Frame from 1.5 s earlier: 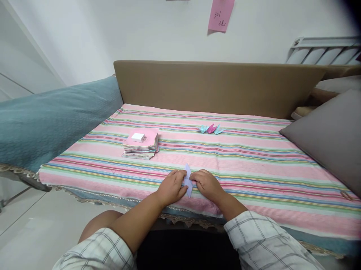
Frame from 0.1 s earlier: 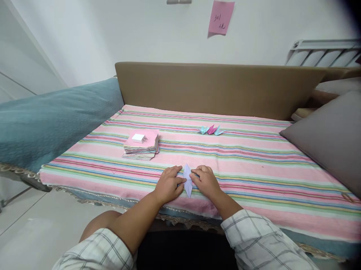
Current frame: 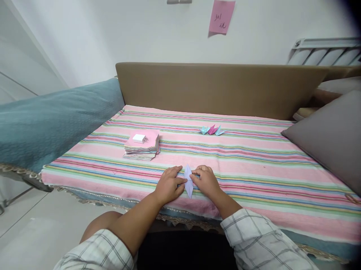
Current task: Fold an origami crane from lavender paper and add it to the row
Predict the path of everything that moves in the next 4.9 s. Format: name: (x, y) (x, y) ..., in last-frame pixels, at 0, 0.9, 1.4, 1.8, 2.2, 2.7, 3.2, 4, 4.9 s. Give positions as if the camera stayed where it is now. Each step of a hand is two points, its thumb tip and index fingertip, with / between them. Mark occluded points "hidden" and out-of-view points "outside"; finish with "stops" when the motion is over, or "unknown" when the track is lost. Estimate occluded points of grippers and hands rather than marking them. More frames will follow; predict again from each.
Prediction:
lavender origami paper: (188, 181) (184, 171) (187, 179) (188, 181) (189, 183) (189, 184) (189, 185) (188, 175) (188, 174)
left hand: (183, 185)/(188, 181) (188, 172)/(186, 175) (188, 175)/(185, 181) (186, 175)/(184, 182) (187, 178)/(183, 182) (188, 179)/(189, 181) (187, 195)/(189, 183) (187, 183)/(186, 185) (187, 178)/(184, 183)
right hand: (191, 175)/(191, 174) (190, 172)/(187, 170) (190, 175)/(194, 174) (189, 177)/(193, 175) (191, 178)/(191, 176) (194, 180)/(190, 179) (194, 183)/(189, 183) (192, 183)/(191, 183) (192, 178)/(193, 181)

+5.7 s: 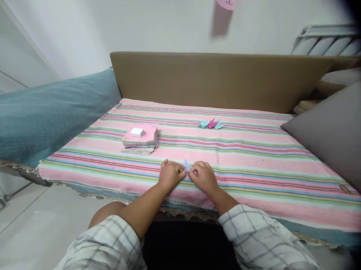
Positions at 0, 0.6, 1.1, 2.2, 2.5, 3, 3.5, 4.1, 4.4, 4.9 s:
left hand: (186, 171)/(182, 177) (185, 172)/(184, 170) (185, 172)/(185, 169) (185, 172)/(183, 165) (184, 172)/(184, 165) (184, 171)/(184, 166) (184, 172)/(186, 166) (184, 172)/(186, 167) (185, 172)/(185, 167) (185, 174)/(185, 170)
right hand: (190, 171)/(192, 175) (190, 172)/(190, 171) (189, 172)/(189, 168) (189, 172)/(189, 166) (189, 172)/(188, 164) (189, 171)/(186, 164) (189, 171)/(185, 165) (188, 172)/(188, 168) (189, 172)/(186, 165) (190, 172)/(185, 159)

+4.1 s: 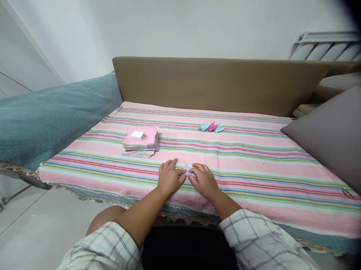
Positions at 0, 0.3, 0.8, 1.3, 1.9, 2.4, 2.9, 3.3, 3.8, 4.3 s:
left hand: (185, 176)/(186, 171) (186, 175)/(186, 170) (186, 178)/(185, 174) (187, 183)/(188, 177) stops
right hand: (189, 175)/(189, 172) (189, 176)/(186, 168) (191, 175)/(185, 163) (190, 175)/(183, 168) (190, 175)/(185, 162) (197, 175)/(189, 173) (198, 179)/(188, 179) (195, 180)/(188, 180) (196, 181)/(189, 179) (188, 177)/(185, 169)

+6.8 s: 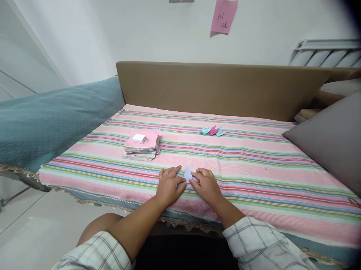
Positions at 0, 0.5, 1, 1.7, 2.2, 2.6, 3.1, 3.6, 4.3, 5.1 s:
lavender origami paper: (188, 175) (187, 175) (188, 175) (189, 172) (191, 167) (192, 168) (189, 171) (190, 173) (191, 172) (191, 169)
left hand: (185, 183)/(186, 182) (185, 184)/(182, 174) (186, 183)/(183, 180) (190, 179)/(189, 174) (190, 172)/(191, 173) (191, 174)/(192, 174) (193, 176)/(190, 175) (191, 176)/(188, 176) (192, 177)/(187, 178) (191, 176)/(190, 175)
right hand: (191, 179)/(190, 174) (191, 180)/(189, 176) (191, 180)/(190, 171) (191, 177)/(193, 170) (195, 173)/(198, 170) (195, 172)/(197, 169) (192, 174)/(191, 169) (192, 174)/(191, 169) (192, 174)/(192, 173) (192, 174)/(191, 170)

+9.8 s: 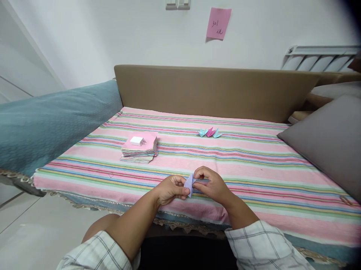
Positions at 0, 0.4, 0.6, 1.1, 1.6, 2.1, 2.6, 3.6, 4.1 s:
left hand: (191, 192)/(189, 189) (191, 191)/(194, 183) (192, 191)/(193, 185) (191, 184)/(190, 182) (190, 183)/(191, 180) stops
right hand: (193, 184)/(196, 181) (193, 182)/(192, 181) (193, 182)/(189, 179) (192, 181)/(191, 181) (191, 179)/(191, 180) stops

